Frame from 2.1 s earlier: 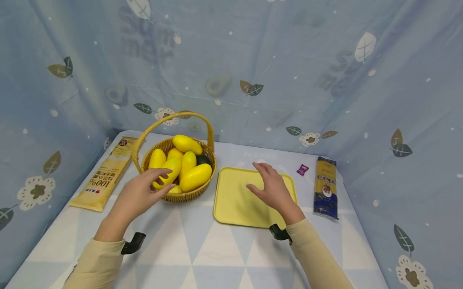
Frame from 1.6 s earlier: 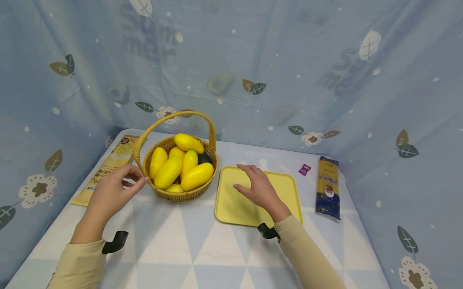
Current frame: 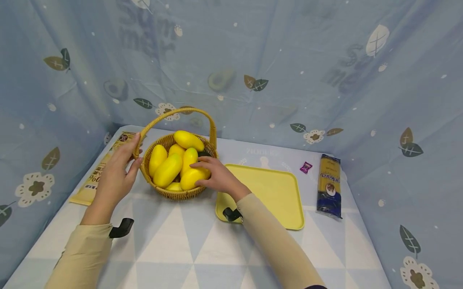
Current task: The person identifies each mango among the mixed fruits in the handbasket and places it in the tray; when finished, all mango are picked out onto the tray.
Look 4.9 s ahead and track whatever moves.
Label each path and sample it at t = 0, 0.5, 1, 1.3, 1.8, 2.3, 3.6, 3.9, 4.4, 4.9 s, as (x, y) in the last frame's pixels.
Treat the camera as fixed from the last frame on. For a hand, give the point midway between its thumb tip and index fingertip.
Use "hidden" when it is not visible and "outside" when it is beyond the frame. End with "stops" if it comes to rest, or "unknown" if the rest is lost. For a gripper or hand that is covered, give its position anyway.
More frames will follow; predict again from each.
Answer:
yellow mango: (194, 177) (190, 179) (189, 179) (191, 176) (212, 174) (238, 171) stops
right hand: (190, 176) (189, 177) (187, 177) (189, 176) (210, 172) (238, 170) (235, 172) (234, 171) (236, 170) (234, 167)

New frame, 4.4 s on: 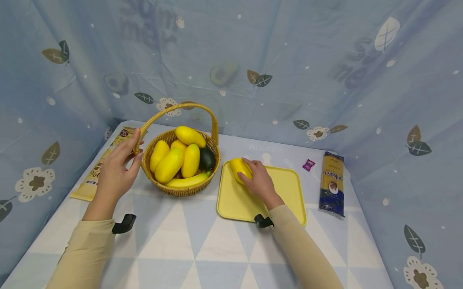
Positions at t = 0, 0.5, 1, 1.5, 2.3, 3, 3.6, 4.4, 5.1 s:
yellow mango: (169, 166) (169, 166) (169, 166) (169, 166) (166, 168) (165, 171) (168, 172) (194, 166) (248, 164)
right hand: (238, 166) (236, 164) (219, 160) (192, 158) (162, 166) (160, 172) (162, 174) (192, 165) (243, 163)

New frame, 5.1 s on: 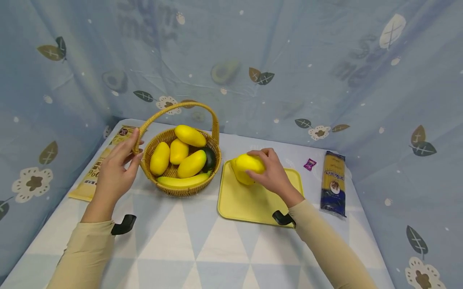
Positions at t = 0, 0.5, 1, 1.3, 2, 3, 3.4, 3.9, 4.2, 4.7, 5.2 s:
yellow mango: (250, 165) (270, 169) (269, 171) (270, 173) (271, 174) stops
yellow mango: (192, 164) (192, 164) (192, 164) (192, 164) (192, 164) (192, 164) (192, 164) (187, 166) stops
right hand: (245, 163) (267, 167) (268, 169) (269, 170) (269, 170) (239, 159) (209, 154) (185, 160) (182, 167) (184, 168) (185, 165)

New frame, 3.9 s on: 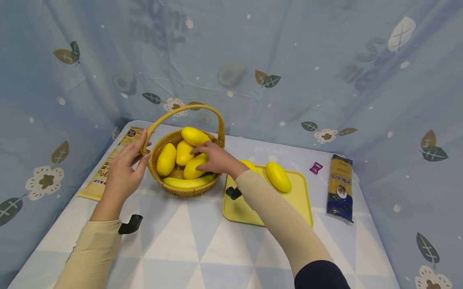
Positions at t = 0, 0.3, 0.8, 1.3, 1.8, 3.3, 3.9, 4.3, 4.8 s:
yellow mango: (195, 167) (193, 168) (193, 168) (194, 166) (214, 161) (302, 180) (299, 180) (300, 182) (301, 185)
right hand: (191, 162) (188, 168) (190, 169) (191, 167) (212, 163) (302, 177) stops

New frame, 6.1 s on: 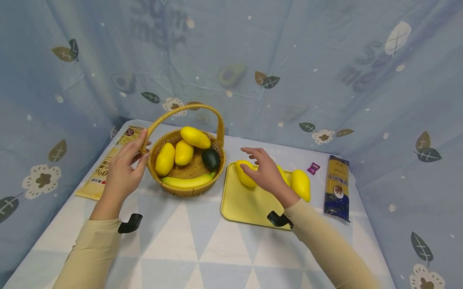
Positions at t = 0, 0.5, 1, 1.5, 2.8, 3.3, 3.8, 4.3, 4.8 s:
yellow mango: (195, 138) (195, 138) (192, 136) (189, 134) (192, 139) (216, 154) (240, 177) (241, 197) (238, 202)
right hand: (239, 158) (203, 146) (190, 136) (187, 135) (188, 139) (213, 154) (236, 178) (237, 198) (234, 204)

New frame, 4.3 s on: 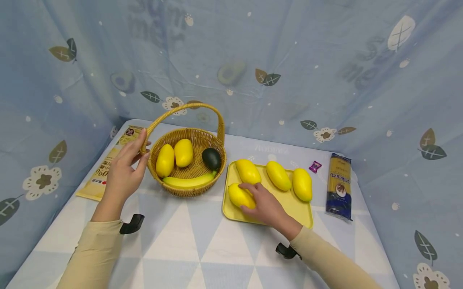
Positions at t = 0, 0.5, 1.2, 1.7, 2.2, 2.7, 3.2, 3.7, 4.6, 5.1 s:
yellow mango: (242, 197) (239, 202) (239, 205) (226, 207) stops
yellow mango: (184, 153) (184, 153) (184, 153) (184, 153) (184, 153) (184, 153) (181, 153) (181, 154) (195, 156) (231, 168)
right hand: (238, 197) (235, 203) (235, 197) (225, 171) (197, 147) (184, 140) (177, 144) (175, 146) (188, 148) (224, 162)

